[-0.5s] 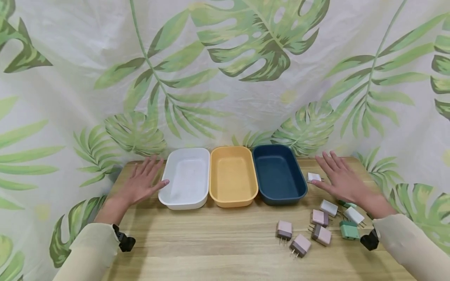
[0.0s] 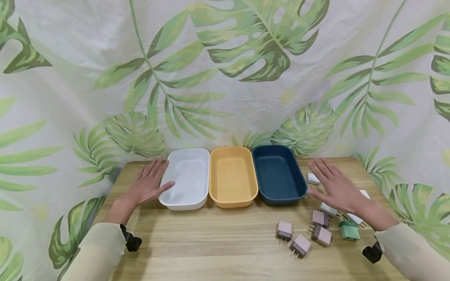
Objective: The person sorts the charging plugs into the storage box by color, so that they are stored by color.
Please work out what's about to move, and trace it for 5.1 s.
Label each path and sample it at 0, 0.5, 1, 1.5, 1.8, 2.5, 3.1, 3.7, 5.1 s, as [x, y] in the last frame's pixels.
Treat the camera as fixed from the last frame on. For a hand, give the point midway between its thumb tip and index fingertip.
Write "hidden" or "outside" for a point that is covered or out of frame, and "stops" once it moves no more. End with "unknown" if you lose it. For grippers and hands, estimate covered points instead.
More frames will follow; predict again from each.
pink charging plug: [284, 230] [284, 230] [284, 230] [284, 230] [284, 230] [284, 230] [284, 228] [282, 229] [252, 212]
right hand: [299, 176] [295, 187] [290, 200] [282, 213] [279, 220] [274, 225] [272, 227] [269, 228] [242, 212]

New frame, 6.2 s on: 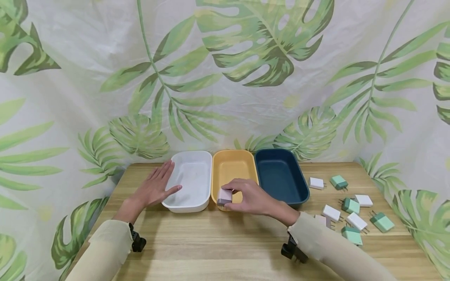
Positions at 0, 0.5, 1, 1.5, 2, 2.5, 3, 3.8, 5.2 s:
pink charging plug: [224, 197] [215, 189] [209, 180] [203, 173] [202, 169] [201, 168] [203, 182] stops
right hand: [215, 197] [207, 189] [201, 179] [195, 172] [194, 168] [194, 167] [194, 166] [198, 167] [220, 185]

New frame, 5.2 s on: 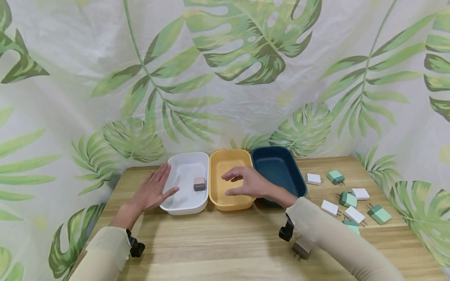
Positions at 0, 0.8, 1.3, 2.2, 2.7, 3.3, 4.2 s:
right hand: [216, 185] [242, 203] [256, 215] [280, 234] [288, 242] [290, 244] [283, 244]

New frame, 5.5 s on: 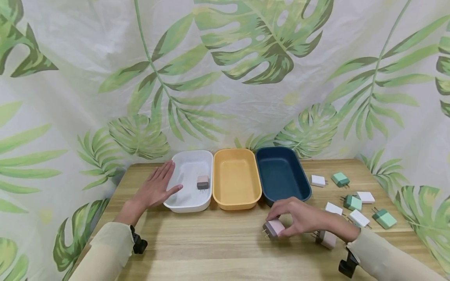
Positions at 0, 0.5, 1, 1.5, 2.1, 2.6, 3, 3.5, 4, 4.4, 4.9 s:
pink charging plug: [274, 229] [263, 220] [252, 213] [240, 206] [226, 203] [215, 194] [208, 190] [203, 189] [203, 189] [197, 198] [197, 198]
right hand: [263, 227] [252, 219] [241, 213] [230, 207] [215, 203] [205, 195] [199, 190] [193, 189] stops

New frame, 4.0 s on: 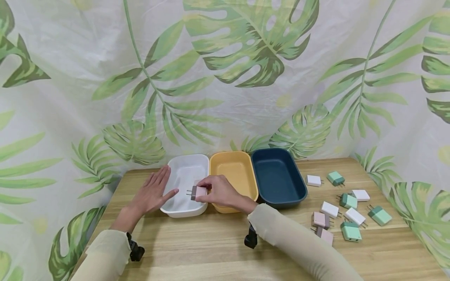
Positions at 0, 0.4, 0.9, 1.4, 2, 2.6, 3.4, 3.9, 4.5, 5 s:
pink charging plug: [199, 193] [194, 201] stops
right hand: [189, 194] [189, 191] [190, 192] [196, 194] [207, 200] [224, 205] [247, 216] [262, 220] [278, 225] [291, 228]

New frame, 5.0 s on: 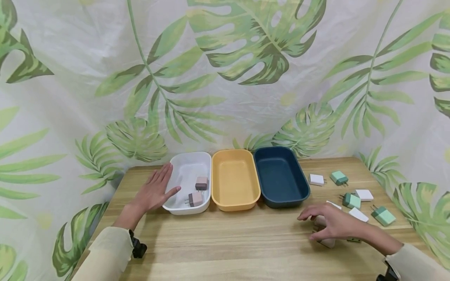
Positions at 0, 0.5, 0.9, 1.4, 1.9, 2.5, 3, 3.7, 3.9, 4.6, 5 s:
pink charging plug: [326, 240] [326, 240] [326, 240] [326, 238] [322, 241] [319, 243] [312, 242] [296, 235] [288, 230] [269, 220] [256, 214]
right hand: [293, 227] [304, 228] [309, 232] [313, 236] [309, 238] [305, 241] [299, 240] [284, 233] [277, 229] [259, 218] [246, 212]

